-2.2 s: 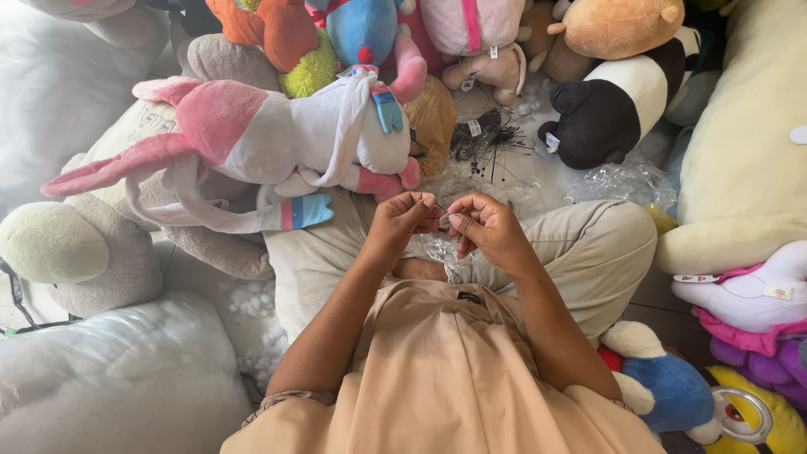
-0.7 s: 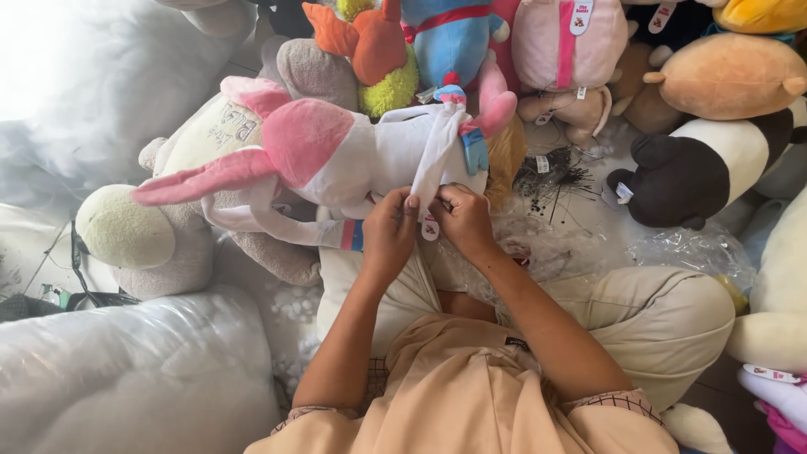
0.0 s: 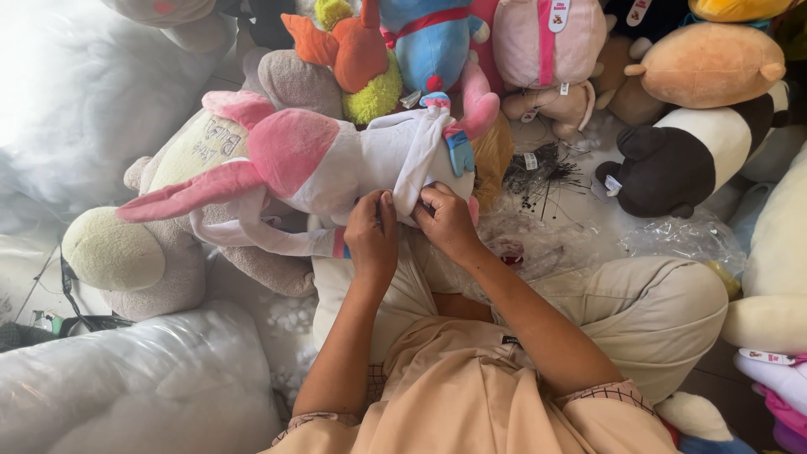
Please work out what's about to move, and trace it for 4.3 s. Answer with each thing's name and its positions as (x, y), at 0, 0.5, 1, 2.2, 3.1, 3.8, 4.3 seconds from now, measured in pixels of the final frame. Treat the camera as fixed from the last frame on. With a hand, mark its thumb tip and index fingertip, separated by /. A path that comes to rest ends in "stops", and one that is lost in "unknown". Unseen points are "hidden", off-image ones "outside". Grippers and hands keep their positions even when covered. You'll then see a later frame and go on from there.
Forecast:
left hand: (383, 194)/(388, 193) (409, 206)/(411, 199) (417, 205)/(417, 199) (412, 203)/(414, 200) (420, 206)/(420, 202) stops
right hand: (409, 202)/(413, 208) (418, 205)/(425, 206) (438, 207)/(441, 201) (456, 213)/(445, 196) (432, 203)/(436, 196) stops

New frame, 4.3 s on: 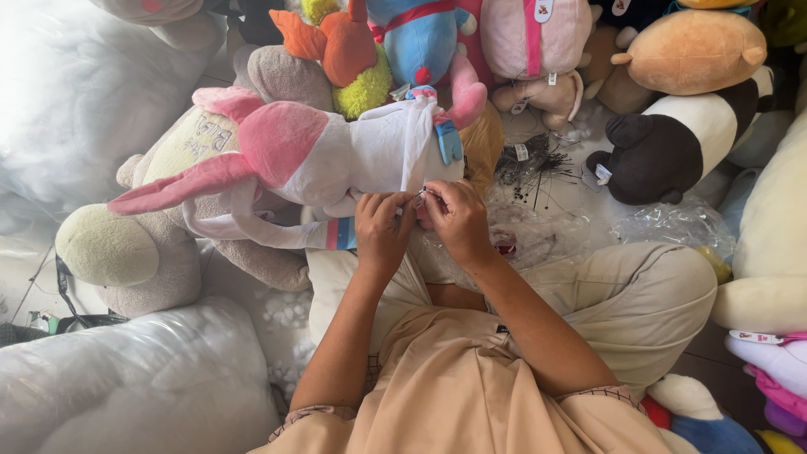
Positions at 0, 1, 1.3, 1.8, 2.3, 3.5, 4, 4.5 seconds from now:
pink and white long-eared plush: (328, 156) (329, 154) (329, 156) (328, 155) (328, 156) (320, 150) outside outside
left hand: (413, 198)/(412, 197) (415, 196)/(414, 196) (416, 197)/(416, 198) (416, 198)/(417, 200) (418, 200)/(418, 200) (357, 176)/(329, 183) (238, 43)/(195, 28) (289, 68)/(215, 40)
right hand: (423, 191)/(427, 186) (421, 194)/(421, 196) (426, 194)/(426, 198) (424, 196)/(422, 203) (426, 198)/(427, 204) (410, 209)/(436, 173) (331, 131)/(353, 113) (415, 86)/(423, 87)

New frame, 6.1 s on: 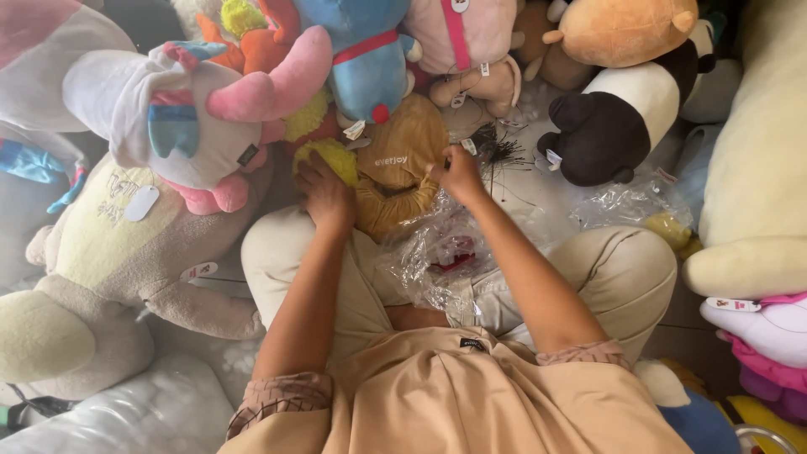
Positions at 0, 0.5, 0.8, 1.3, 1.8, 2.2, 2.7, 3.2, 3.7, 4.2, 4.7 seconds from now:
light blue penguin plush: hidden hidden outside outside outside (475, 109) (407, 142) (410, 146) (353, 135) (344, 120) (345, 122)
left hand: (347, 190)/(310, 153) (351, 184)/(312, 153) (353, 178)/(330, 152) (467, 187)/(466, 164) (606, 181)/(577, 99) (443, 219)/(427, 184) (447, 238)/(448, 230) (345, 198)/(319, 170) (317, 201)/(277, 182) (347, 192)/(310, 189) (351, 190)/(307, 190)
right hand: (433, 167)/(445, 153) (457, 163)/(461, 153) outside outside outside (591, 120)/(666, 59) (455, 169)/(468, 139) (478, 147)/(479, 127) (444, 139)/(440, 122) (385, 215)/(387, 191) (403, 211)/(407, 211)

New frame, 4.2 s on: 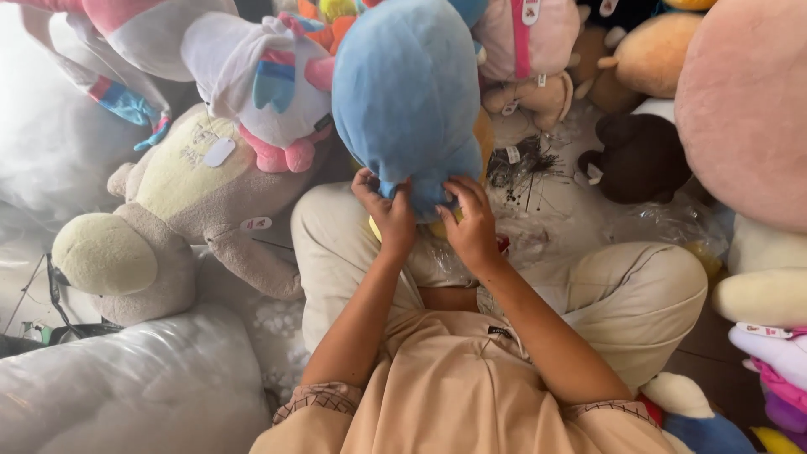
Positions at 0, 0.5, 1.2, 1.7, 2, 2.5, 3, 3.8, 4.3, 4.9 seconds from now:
light blue penguin plush: (407, 111) (409, 114) (285, 152) (318, 204) (317, 200) (312, 192) (301, 183) stops
clear plastic bag of tags: (504, 246) (504, 246) (504, 246) (504, 246) (504, 246) (504, 246) (489, 250) (496, 232) (500, 231) (502, 227)
left hand: (404, 177)/(370, 169) (408, 176)/(367, 169) (379, 226)/(385, 225) (399, 236)/(421, 247) (425, 205)/(422, 179) (412, 203)/(407, 198) (398, 197)/(383, 185) (471, 263)/(471, 249) (467, 251)/(475, 235) (468, 255)/(474, 238)
right hand: (437, 204)/(444, 181) (456, 202)/(459, 203) (448, 182)/(440, 190) (422, 180)/(427, 179) (431, 191)/(436, 192) (421, 211)/(430, 201) (506, 255)/(500, 251) (502, 230)/(504, 222) (505, 236)/(513, 216) (518, 222)/(521, 218)

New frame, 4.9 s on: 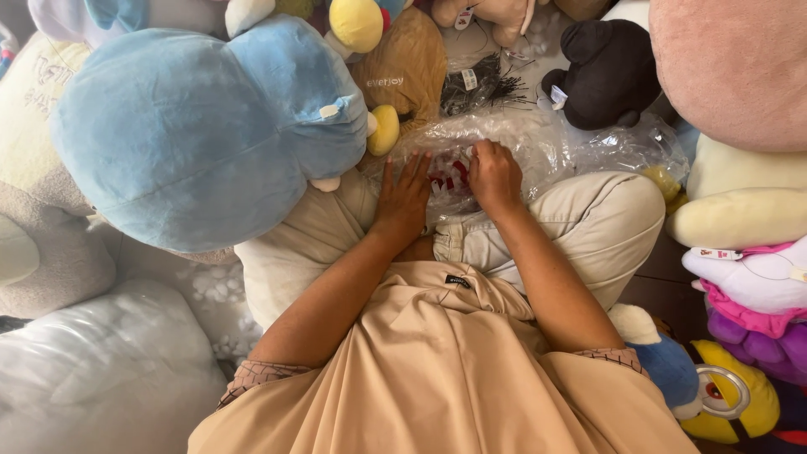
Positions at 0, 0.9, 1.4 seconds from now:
left hand: (421, 197)/(427, 178) (427, 203)/(425, 201) (423, 205)/(424, 194)
right hand: (474, 157)/(477, 153) (466, 185)/(468, 170) (468, 178)/(460, 166)

